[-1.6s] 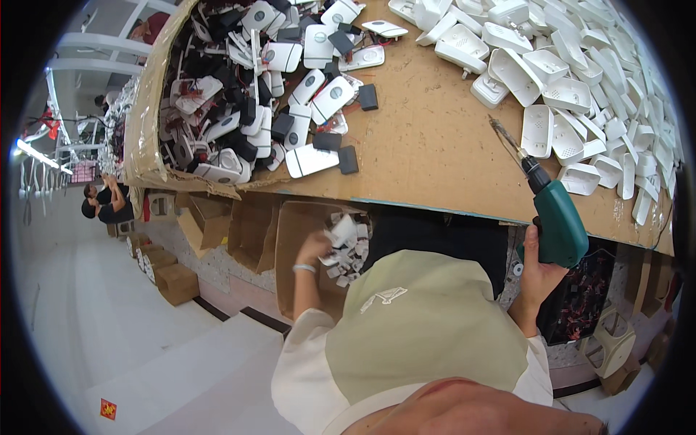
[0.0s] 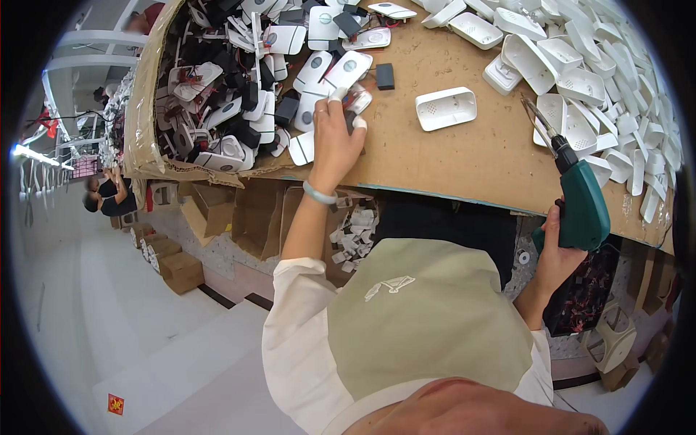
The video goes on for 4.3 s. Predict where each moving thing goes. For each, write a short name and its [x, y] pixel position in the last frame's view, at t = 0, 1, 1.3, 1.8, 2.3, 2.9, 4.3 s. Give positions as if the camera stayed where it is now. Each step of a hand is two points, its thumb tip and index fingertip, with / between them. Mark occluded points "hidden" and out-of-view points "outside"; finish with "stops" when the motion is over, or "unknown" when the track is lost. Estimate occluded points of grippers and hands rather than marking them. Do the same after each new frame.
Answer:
green soldering gun: [581, 199] [577, 204] [576, 200] [591, 218] [583, 214] [557, 219] [529, 193]
white plastic housing shell: [446, 109] [446, 109] [446, 109] [478, 126] [472, 127] [472, 127] [484, 118]
white wired cover with black box: [347, 72] [347, 72] [347, 72] [347, 72] [427, 106] [430, 146] [483, 156]
white wired cover with black box: [308, 110] [355, 110] [364, 115] stops
left hand: [359, 120]/[339, 94] [292, 97]/[300, 96] [356, 133]/[339, 116] [455, 129]/[455, 110] [417, 98]/[394, 83] [415, 144]/[402, 120] [467, 139]/[466, 130]
right hand: [554, 208]/[566, 199] [548, 213]/[561, 206] [547, 210]/[560, 202] [564, 222]/[578, 212] [554, 217]/[566, 211] [535, 224]/[548, 216] [521, 205]/[531, 201]

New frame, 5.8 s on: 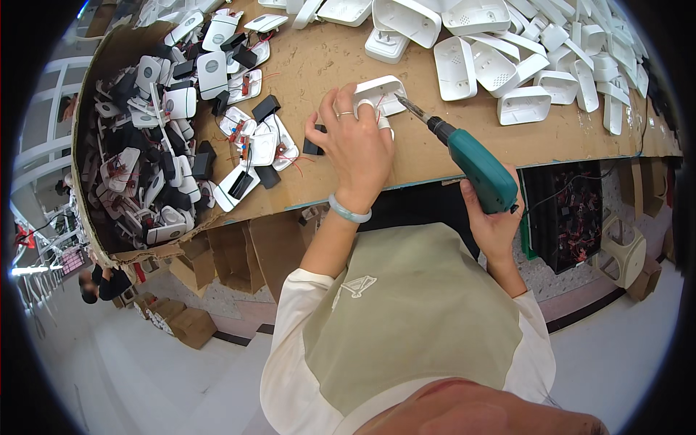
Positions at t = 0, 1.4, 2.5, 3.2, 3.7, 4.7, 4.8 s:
green soldering gun: [478, 166] [460, 155] [454, 153] [488, 171] [532, 162] [561, 164] [560, 167]
white plastic housing shell: [380, 96] [377, 97] [381, 97] [383, 95] [374, 156] hidden hidden
white wired cover with black box: [388, 136] [390, 140] [390, 140] [390, 140] [361, 197] hidden hidden
left hand: [376, 122]/[369, 119] [370, 109]/[368, 104] [366, 105]/[368, 103] [368, 105]/[369, 103] [364, 166]/[357, 151] [369, 136]/[362, 114] [388, 47]/[389, 17]
right hand: [464, 180]/[474, 173] [451, 170]/[465, 160] [453, 173]/[464, 160] [470, 185]/[482, 176] [502, 178]/[513, 169] [522, 172]/[533, 166] [525, 177]/[536, 170]

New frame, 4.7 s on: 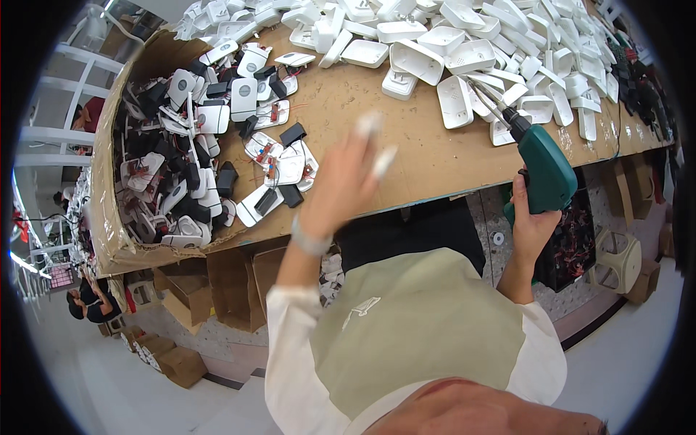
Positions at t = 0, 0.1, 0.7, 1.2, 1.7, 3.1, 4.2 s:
green soldering gun: [544, 164] [544, 167] [528, 170] [522, 174] [512, 181] [490, 188] [440, 171]
white plastic housing shell: [399, 84] [399, 84] [399, 84] [380, 145] [361, 142] [361, 142] [368, 131]
white wired cover with black box: [289, 165] [289, 165] [289, 165] [289, 165] [289, 165] [305, 189] hidden
left hand: [386, 160]/[379, 142] [398, 87]/[400, 61] [309, 125]/[305, 105] [370, 160]/[375, 150] [282, 177]/[265, 158] [314, 174]/[310, 164] [368, 153]/[360, 148]
right hand: [513, 177]/[521, 172] [516, 181]/[524, 175] [501, 184]/[508, 177] [492, 192]/[503, 182] [484, 197]/[497, 184] [465, 205]/[477, 192] [435, 186]/[444, 177]

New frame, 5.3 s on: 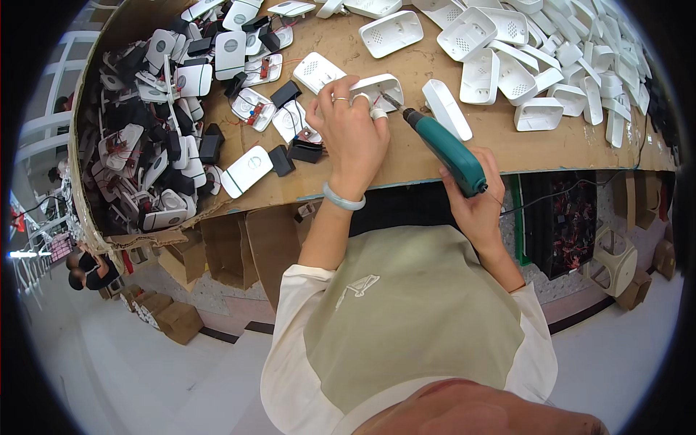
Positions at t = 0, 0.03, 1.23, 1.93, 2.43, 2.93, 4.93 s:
green soldering gun: [449, 151] [449, 151] [478, 163] [475, 159] [458, 149] [453, 145] [520, 167]
white plastic housing shell: hidden hidden [375, 92] [377, 94] [376, 93] [377, 93] [372, 112]
right hand: [447, 169]/[456, 157] [446, 169]/[456, 156] [462, 178]/[473, 168] [460, 176]/[469, 165] [448, 165]/[460, 152] [445, 161]/[458, 150] [488, 185]/[502, 168]

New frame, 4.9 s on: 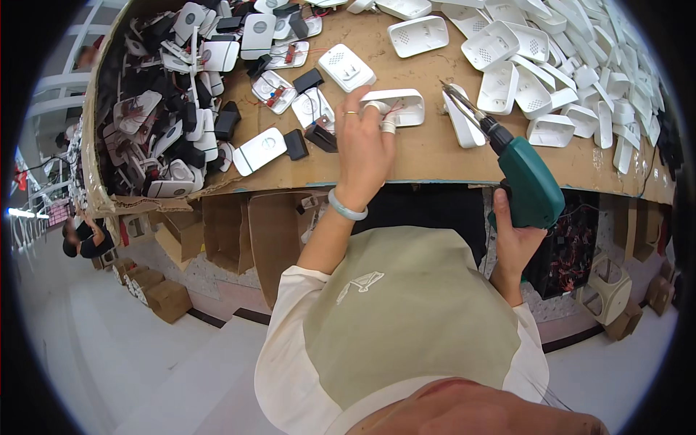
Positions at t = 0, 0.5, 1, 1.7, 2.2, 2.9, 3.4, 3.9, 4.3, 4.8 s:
green soldering gun: [529, 178] [484, 178] [478, 170] [470, 167] [478, 170] [519, 194] [555, 197] [559, 198] [580, 192] [583, 201]
white plastic housing shell: [393, 108] [396, 106] [398, 105] [398, 104] [398, 105] [393, 106] [266, 207] [329, 222] hidden hidden
white plastic housing shell: [464, 116] [464, 116] [464, 116] [464, 116] [464, 116] [464, 116] [464, 116] [464, 116] [464, 116] [416, 97]
left hand: [387, 118]/[380, 110] [390, 120]/[386, 115] [398, 118]/[393, 111] [397, 121]/[391, 110] [398, 120]/[391, 110] [388, 121]/[384, 110] [255, 215]/[272, 177] [328, 244]/[326, 244] [325, 203]/[319, 199] [427, 134]/[428, 129]
right hand: [497, 192]/[511, 178] [469, 190]/[482, 181] [465, 183]/[477, 174] [462, 182]/[476, 173] [465, 184]/[479, 175] [492, 201]/[508, 193] [519, 201]/[542, 190] [523, 200]/[542, 183] [542, 195]/[557, 180] [551, 197]/[563, 186]

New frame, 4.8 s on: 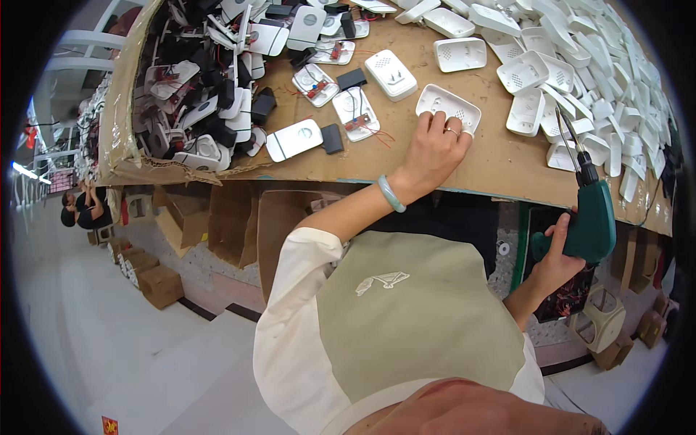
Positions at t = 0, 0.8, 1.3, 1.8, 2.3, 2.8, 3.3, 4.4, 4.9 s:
green soldering gun: [592, 216] [565, 195] [498, 188] [492, 183] [487, 183] [487, 183] [496, 187] [510, 193] [490, 180]
white plastic housing shell: [448, 110] [437, 117] [442, 114] [438, 119] stops
white wired cover with black box: [355, 113] [365, 116] [405, 135] [406, 133] [406, 132] hidden hidden [404, 123] [404, 123]
left hand: [455, 145]/[456, 141] [380, 142]/[379, 132] [420, 142]/[414, 134] [420, 137]/[411, 135] [420, 139]/[411, 135] [421, 140]/[412, 138] [420, 139]/[415, 131] [418, 136]/[414, 126] [422, 133]/[414, 128]
right hand: [564, 212]/[574, 203] [532, 199]/[544, 190] [486, 199]/[497, 191] [483, 194]/[495, 187] [481, 194]/[493, 188] [481, 196]/[493, 188] [484, 199]/[495, 190] [491, 202]/[502, 195] [480, 192]/[490, 185]

